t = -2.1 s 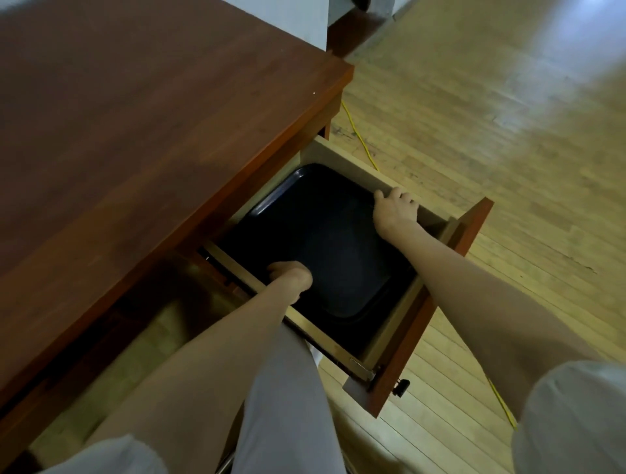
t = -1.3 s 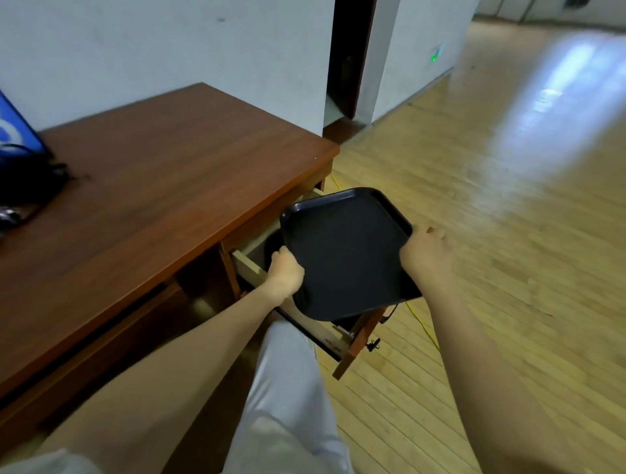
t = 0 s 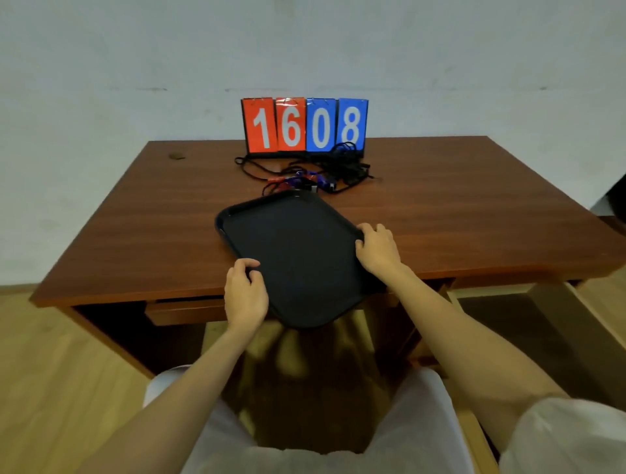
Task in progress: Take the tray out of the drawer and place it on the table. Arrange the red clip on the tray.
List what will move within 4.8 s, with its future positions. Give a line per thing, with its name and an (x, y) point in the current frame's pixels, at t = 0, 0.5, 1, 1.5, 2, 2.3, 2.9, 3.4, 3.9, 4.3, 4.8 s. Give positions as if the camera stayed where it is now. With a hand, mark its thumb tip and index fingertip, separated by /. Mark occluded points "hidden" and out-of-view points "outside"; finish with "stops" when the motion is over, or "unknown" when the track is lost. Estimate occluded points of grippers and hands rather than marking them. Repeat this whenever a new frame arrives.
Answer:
black plastic tray: (298, 254) (322, 240) (316, 236) stops
red whistle-like clip: (277, 186) (277, 186) (277, 186) (277, 186) (277, 186) (277, 186) (277, 186) (277, 186) (270, 180) (257, 179) (255, 201)
left hand: (250, 269)/(260, 263) (304, 252)/(307, 251) (284, 256)/(269, 246) (285, 242)/(274, 231) (286, 229)/(277, 224) (285, 195)/(283, 189) (278, 183)/(269, 176) (274, 190)/(276, 173) (263, 183)/(268, 162) (250, 184)/(254, 164) (267, 204)/(257, 189)
right hand: (359, 238)/(361, 226) (344, 249)/(347, 236) (357, 242)/(354, 228) (354, 232)/(351, 221) (349, 223)/(349, 216) (328, 195)/(326, 185) (293, 176)/(292, 168) (285, 172)/(286, 169) (300, 160)/(306, 152) (277, 178)/(271, 173) (279, 171)/(285, 165)

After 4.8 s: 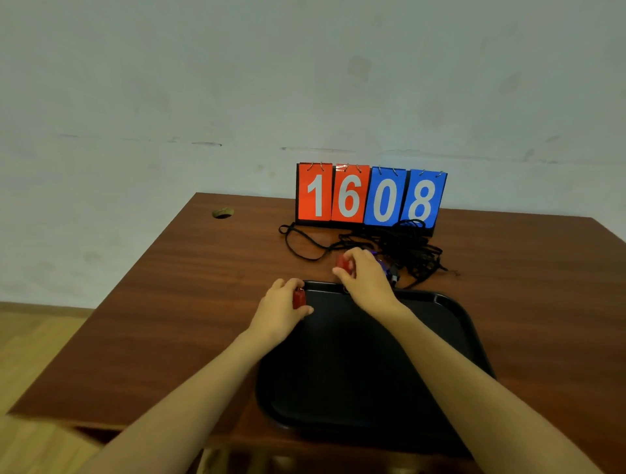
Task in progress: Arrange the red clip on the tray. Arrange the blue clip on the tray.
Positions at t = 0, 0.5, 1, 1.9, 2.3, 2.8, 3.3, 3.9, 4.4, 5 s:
red whistle-like clip: (344, 264) (370, 295) (374, 310) (365, 310) (345, 306) (321, 302) (316, 302) stops
left hand: (313, 305)/(304, 279) (307, 312)/(300, 287) (310, 301)/(303, 289) (309, 306)/(304, 282) (292, 317)/(295, 298) (293, 303)/(300, 285) (294, 302)/(301, 284) (299, 306)/(309, 278) (343, 270)/(350, 255) (334, 266)/(340, 256)
right hand: (334, 265)/(341, 254) (363, 299)/(364, 291) (361, 312)/(360, 299) (357, 311)/(355, 297) (338, 305)/(338, 289) (319, 315)/(317, 301) (313, 309)/(313, 286) (329, 312)/(330, 287) (392, 259)/(385, 256) (363, 249)/(360, 244)

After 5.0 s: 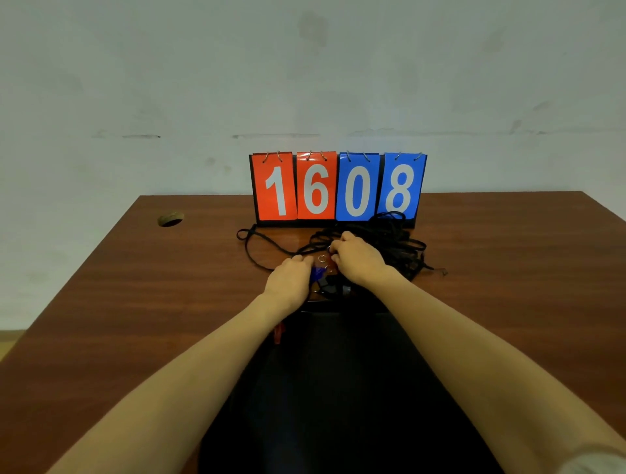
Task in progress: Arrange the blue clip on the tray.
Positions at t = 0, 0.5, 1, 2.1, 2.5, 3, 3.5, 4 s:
red whistle-like clip: (330, 262) (334, 254) (362, 233) (303, 330) (291, 328) (290, 329) (298, 323) (296, 333)
blue whistle-like clip: (317, 274) (303, 273) (299, 288) (264, 337) (265, 336) (262, 339) (268, 340) (276, 338)
left hand: (301, 277)/(308, 263) (296, 281)/(301, 255) (298, 301)/(295, 274) (263, 353)/(257, 316) (264, 352)/(259, 316) (262, 355)/(258, 318) (268, 357)/(265, 321) (276, 355)/(271, 317)
right hand: (334, 253)/(331, 246) (336, 258)/(334, 246) (353, 243)/(362, 222) (300, 328)/(316, 304) (292, 321)/(310, 310) (292, 340)/(285, 305) (291, 330)/(304, 311) (323, 341)/(333, 316)

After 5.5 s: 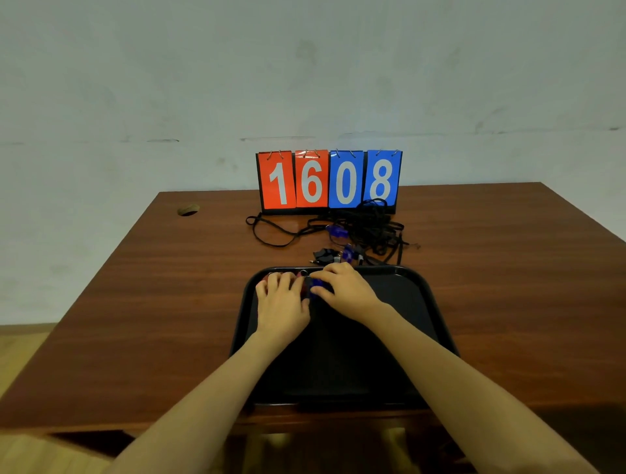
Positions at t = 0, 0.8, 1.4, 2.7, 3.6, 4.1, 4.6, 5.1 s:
blue whistle-like clip: (338, 232) (338, 232) (338, 232) (334, 244) (349, 302) (345, 298) (337, 285) (336, 283)
blue whistle-like clip: (347, 254) (348, 253) (348, 252) (361, 227) (384, 278) (375, 286) (367, 286) (351, 281)
left hand: (306, 294)/(301, 270) (301, 291)/(308, 269) (324, 235)/(327, 229) (340, 244)/(330, 238) (363, 309)/(341, 302) (354, 321)/(347, 302) (343, 288)/(335, 280) (340, 288)/(334, 281)
right hand: (312, 285)/(311, 270) (328, 269)/(326, 257) (343, 250)/(349, 239) (359, 236)/(365, 233) (384, 288)/(390, 285) (371, 292)/(381, 293) (356, 292)/(373, 293) (349, 282)/(360, 277)

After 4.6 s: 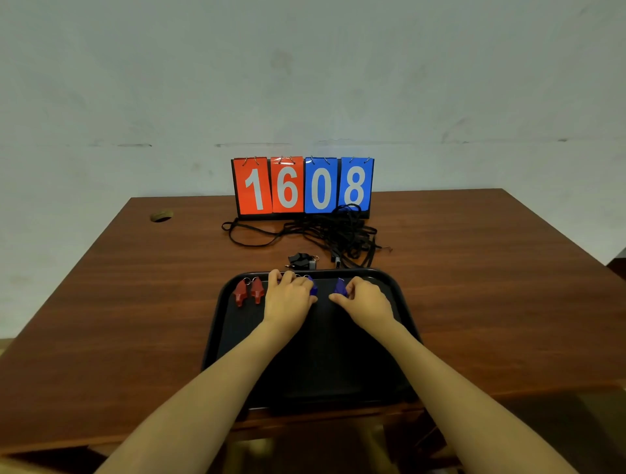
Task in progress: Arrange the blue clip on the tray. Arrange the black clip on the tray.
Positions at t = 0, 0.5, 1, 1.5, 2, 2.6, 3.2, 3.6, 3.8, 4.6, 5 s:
blue whistle-like clip: (340, 288) (326, 284) stops
black whistle-like clip: (299, 263) (299, 263) (299, 263) (299, 263) (298, 258) (296, 253) (292, 244) (303, 266) (309, 271) (369, 288) (364, 296)
black whistle-like clip: (306, 258) (306, 258) (306, 258) (306, 258) (297, 256) (304, 246) (346, 225) (351, 261) (356, 266) (399, 276) (397, 277)
left hand: (317, 291)/(310, 283) (315, 291)/(309, 285) (314, 292)/(309, 278) (287, 265)/(287, 255) (288, 257)/(281, 255) (301, 265)/(295, 251) (300, 242)/(291, 236) (308, 268)/(310, 257) (312, 279)/(313, 258) (358, 294)/(367, 276) (348, 284)/(372, 276)
right hand: (330, 294)/(346, 295) (324, 285)/(334, 280) (322, 284)/(336, 281) (329, 257)/(331, 240) (297, 263)/(291, 248) (300, 256)/(309, 246) (340, 229)/(345, 211) (351, 265)/(358, 257) (356, 272)/(362, 264) (394, 286)/(403, 278) (393, 285)/(400, 278)

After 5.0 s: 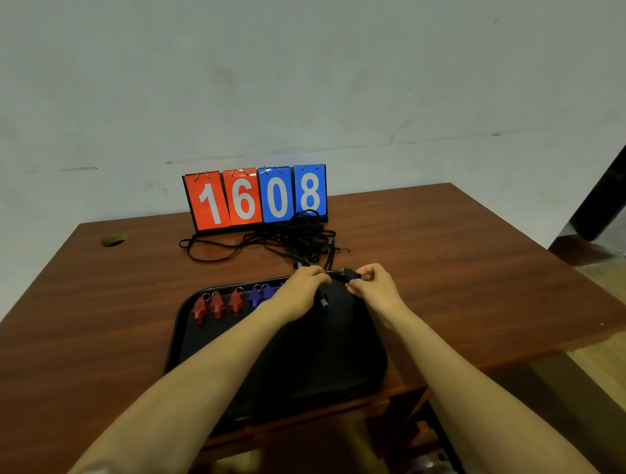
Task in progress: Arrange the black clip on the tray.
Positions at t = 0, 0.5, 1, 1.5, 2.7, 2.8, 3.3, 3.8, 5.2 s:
black whistle-like clip: (323, 298) (316, 297) (310, 297) (303, 296) (302, 290) stops
black whistle-like clip: (351, 276) (348, 275) (340, 284) (319, 287) (314, 286) stops
black whistle-like clip: (299, 263) (299, 263) (299, 263) (299, 263) (299, 263) (299, 263) (296, 260) (305, 249) (308, 251)
left hand: (306, 288)/(329, 278) (314, 308)/(319, 297) (303, 296)/(306, 284) (303, 293)/(303, 285) (290, 288)/(291, 273) (275, 280)/(280, 269) (275, 260)/(283, 259) (290, 261)/(290, 256) (294, 248)/(298, 236)
right hand: (349, 284)/(355, 276) (350, 280)/(354, 276) (337, 287)/(345, 283) (318, 286)/(327, 288) (316, 273)/(320, 269) (319, 263)/(314, 261) (293, 262)/(298, 253) (300, 250)/(307, 241) (310, 258)/(301, 238)

